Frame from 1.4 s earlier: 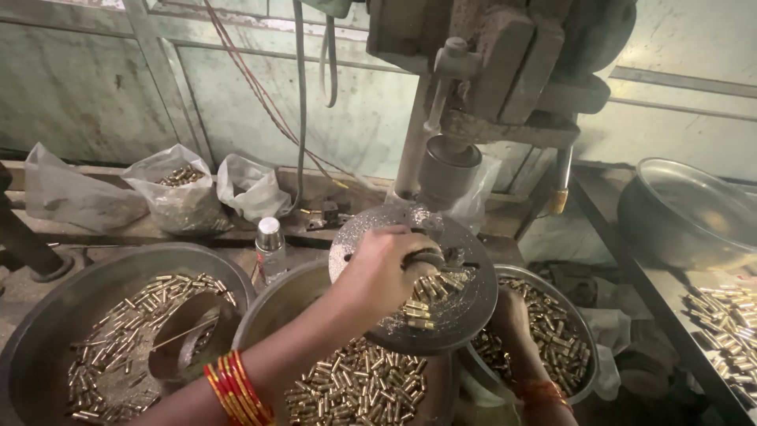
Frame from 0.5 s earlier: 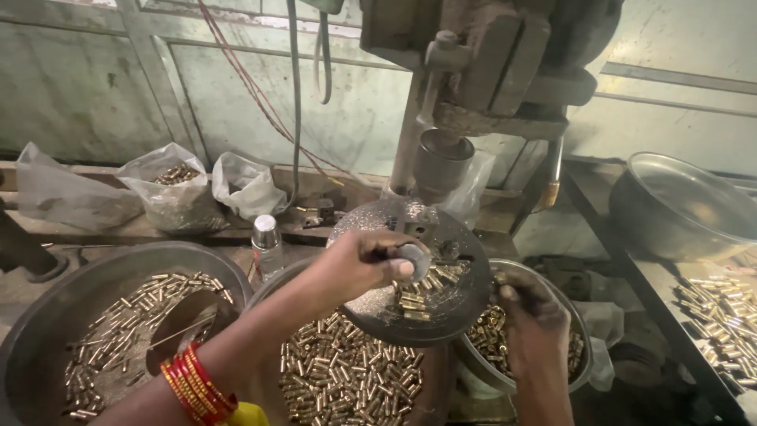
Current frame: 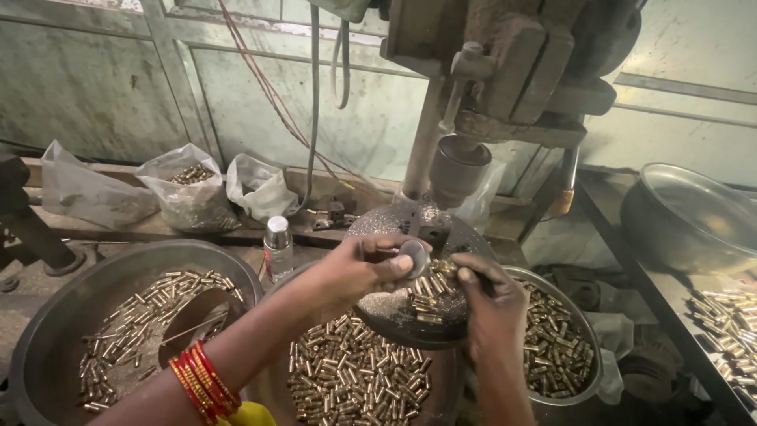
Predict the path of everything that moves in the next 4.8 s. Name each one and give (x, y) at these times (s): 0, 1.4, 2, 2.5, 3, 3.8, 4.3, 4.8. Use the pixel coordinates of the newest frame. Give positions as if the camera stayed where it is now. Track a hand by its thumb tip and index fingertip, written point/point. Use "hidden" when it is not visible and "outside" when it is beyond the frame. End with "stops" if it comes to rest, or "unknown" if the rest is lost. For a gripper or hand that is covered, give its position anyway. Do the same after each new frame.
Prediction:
round metal holder with pin: (413, 257) (435, 258) (434, 255) (439, 258) (433, 257) (361, 237) (297, 223) (337, 260)
drill press feed lever with orange tip: (568, 183) (568, 183) (561, 164) (564, 173) (569, 184) stops
small heap of brass sleeves: (432, 291) (432, 291) (432, 291) (432, 291) (432, 291) (432, 291) (415, 290) (387, 293)
small brass sleeve: (444, 264) hidden hidden hidden hidden (436, 241) hidden hidden
left hand: (407, 262)/(420, 248) (420, 261)/(423, 239) (418, 261)/(420, 193) (427, 262)/(415, 207) (436, 263)/(443, 250) (359, 242)/(356, 225) (311, 216)/(308, 214) (334, 264)/(331, 259)
right hand: (457, 274)/(460, 259) (469, 270)/(467, 259) (544, 154)/(555, 126) (540, 136)/(542, 116) (529, 237)/(541, 217) (431, 253)/(444, 262) (452, 288)/(426, 265) (406, 293)/(391, 262)

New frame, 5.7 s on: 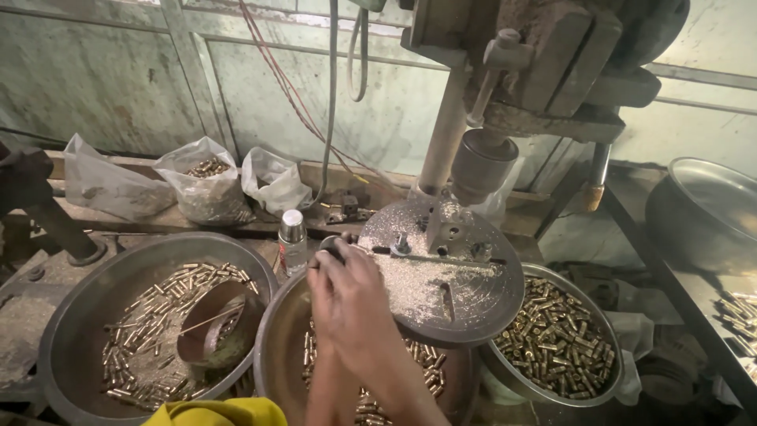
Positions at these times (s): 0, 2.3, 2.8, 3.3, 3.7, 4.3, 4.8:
round metal holder with pin: (332, 250) hidden hidden hidden hidden (374, 415) (383, 409)
long thin stick: (211, 319) hidden hidden hidden (411, 338) (616, 301) (501, 336)
left hand: (325, 272)/(347, 266) (229, 317)/(215, 301) (214, 328)/(208, 326) (250, 255)/(248, 251) (412, 362)/(411, 350) (364, 390)/(377, 392) (370, 382)/(386, 384)

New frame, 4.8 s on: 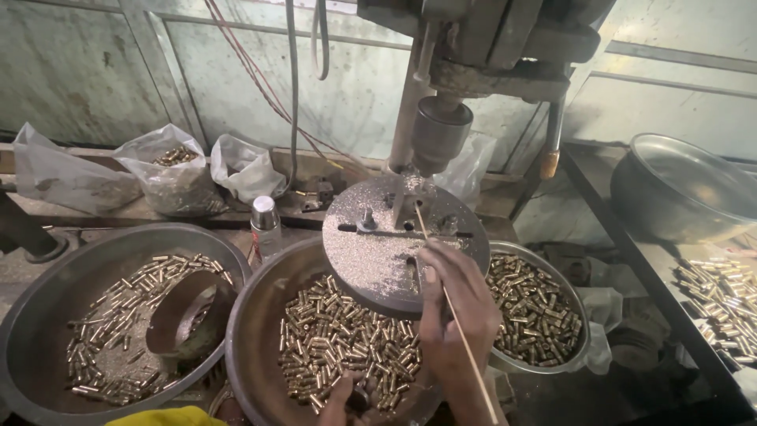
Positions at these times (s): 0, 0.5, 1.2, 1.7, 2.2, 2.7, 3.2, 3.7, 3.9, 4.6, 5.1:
round metal holder with pin: (358, 400) (359, 402) (359, 399) (359, 398) (361, 398) (275, 352) (276, 348) (286, 352) (294, 353) (389, 294) (452, 249)
long thin stick: (457, 319) (430, 330) (419, 328) (422, 325) (416, 320) (421, 335) (387, 352) (353, 369) stops
left hand: (344, 374)/(361, 375) (347, 372)/(364, 374) (347, 372)/(366, 374) (348, 371)/(366, 373) (351, 372)/(365, 371) (265, 349)/(282, 343) (271, 344)/(273, 333) (286, 352)/(284, 339) (296, 352)/(291, 339) (397, 305)/(402, 277) (455, 261)/(467, 245)
right hand: (430, 268)/(422, 253) (411, 275)/(403, 256) (413, 274)/(391, 261) (408, 277)/(384, 262) (409, 275)/(384, 262) (388, 341)/(372, 321) (366, 379)/(358, 363) (497, 331)/(512, 294) (492, 305)/(493, 282) (509, 283)/(509, 274) (505, 282)/(503, 265)

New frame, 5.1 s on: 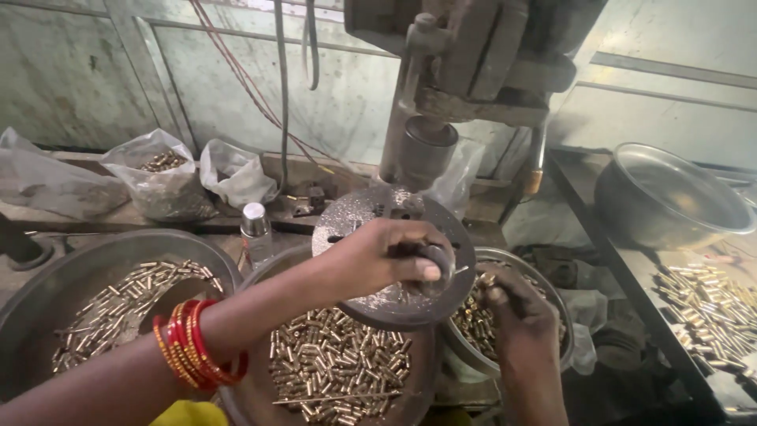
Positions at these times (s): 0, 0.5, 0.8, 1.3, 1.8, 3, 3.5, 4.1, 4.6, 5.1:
round metal holder with pin: (434, 263) (401, 290) (386, 248) (407, 233) (401, 237) (404, 233) (385, 249) (369, 243) (386, 247) (404, 238)
small brass sleeve: (486, 279) (424, 291) (399, 231) hidden hidden hidden hidden hidden hidden hidden
left hand: (438, 275)/(449, 257) (399, 303)/(402, 280) (376, 249)/(384, 238) (396, 240)/(412, 225) (393, 240)/(380, 174) (407, 243)/(413, 218) (390, 260)/(395, 247) (371, 245)/(382, 232) (386, 259)/(397, 242) (400, 246)/(405, 230)
right hand: (488, 290)/(486, 273) (435, 296)/(430, 283) (430, 274)/(429, 247) (437, 268)/(428, 257) (517, 194)/(562, 158) (479, 280)/(474, 267) (483, 274)/(484, 266) (421, 253)/(423, 241) (418, 246)/(416, 237) (453, 251)/(449, 236)

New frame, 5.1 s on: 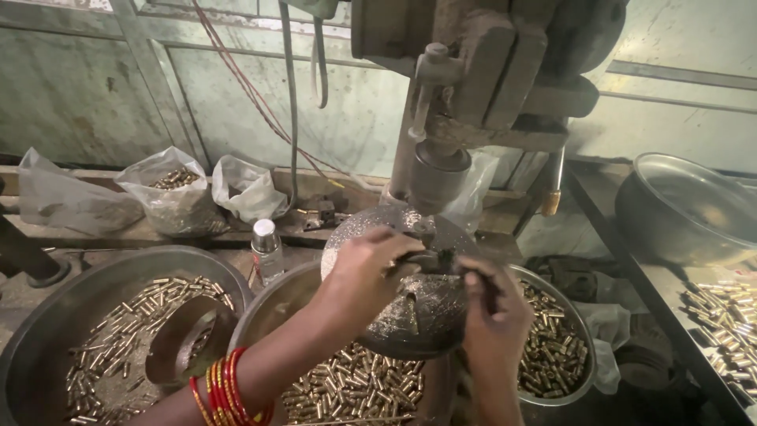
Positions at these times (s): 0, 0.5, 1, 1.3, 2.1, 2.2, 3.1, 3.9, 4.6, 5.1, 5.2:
round metal holder with pin: (420, 260) (420, 269) (420, 259) (424, 259) (387, 267) (391, 265) (417, 261) (423, 268) (421, 259) (399, 274) (403, 271)
drill press feed lever with orange tip: (555, 185) (542, 167) (544, 156) (554, 183) stops
small brass sleeve: hidden hidden hidden hidden (456, 270) (428, 268) hidden hidden hidden (419, 242) (419, 242)
left hand: (416, 269)/(421, 252) (405, 271)/(402, 210) (409, 258)/(393, 214) (428, 268)/(434, 242) (386, 277)/(400, 260) (390, 279)/(407, 261) (406, 267)/(408, 249) (415, 273)/(398, 209) (426, 268)/(431, 244) (405, 287)/(415, 266) (402, 280)/(418, 261)
right hand: (471, 274)/(467, 259) (529, 153)/(530, 128) (526, 157)/(527, 129) (494, 293)/(489, 288) (468, 273)/(472, 257) (442, 272)/(443, 263) (475, 270)/(467, 263) (529, 121)/(527, 105) (469, 293)/(466, 288) (509, 287)/(509, 271) (499, 285)/(500, 269)

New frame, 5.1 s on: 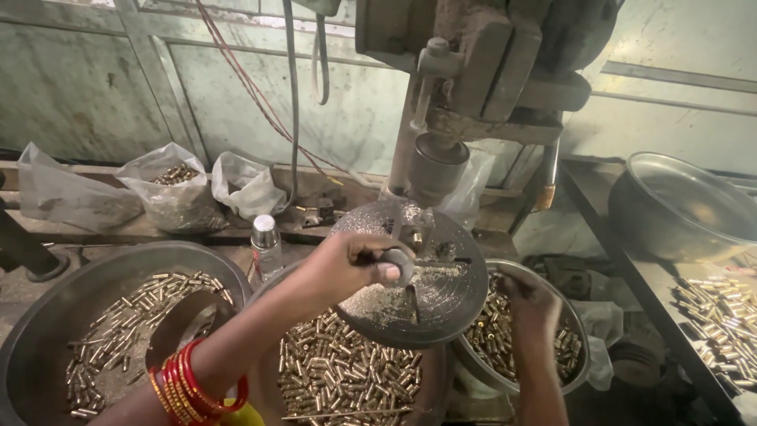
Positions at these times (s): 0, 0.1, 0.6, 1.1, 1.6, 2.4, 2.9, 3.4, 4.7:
round metal holder with pin: (396, 266) (401, 263) (402, 262) (370, 244) (409, 257) (413, 246) (418, 251) (421, 248) (397, 262)
drill press feed lever with orange tip: (549, 179) (549, 179) (549, 179) (549, 179) (549, 179) (534, 149) (542, 161) (552, 175) (552, 175)
small brass sleeve: hidden (486, 269) (421, 264) (416, 251) (412, 236) hidden hidden hidden hidden
left hand: (402, 279)/(412, 258) (399, 272)/(415, 254) (396, 264)/(415, 256) (370, 255)/(375, 228) (402, 264)/(408, 237) (403, 251)/(396, 183) (404, 255)/(394, 197) (427, 258)/(431, 233) (390, 269)/(403, 267)
right hand: (505, 281)/(504, 266) (495, 278)/(495, 263) (432, 266)/(433, 254) (409, 230)/(413, 248) (430, 291)/(433, 257) (526, 151)/(532, 119) (513, 122)/(516, 106) (472, 288)/(476, 286) (431, 268)/(427, 260)

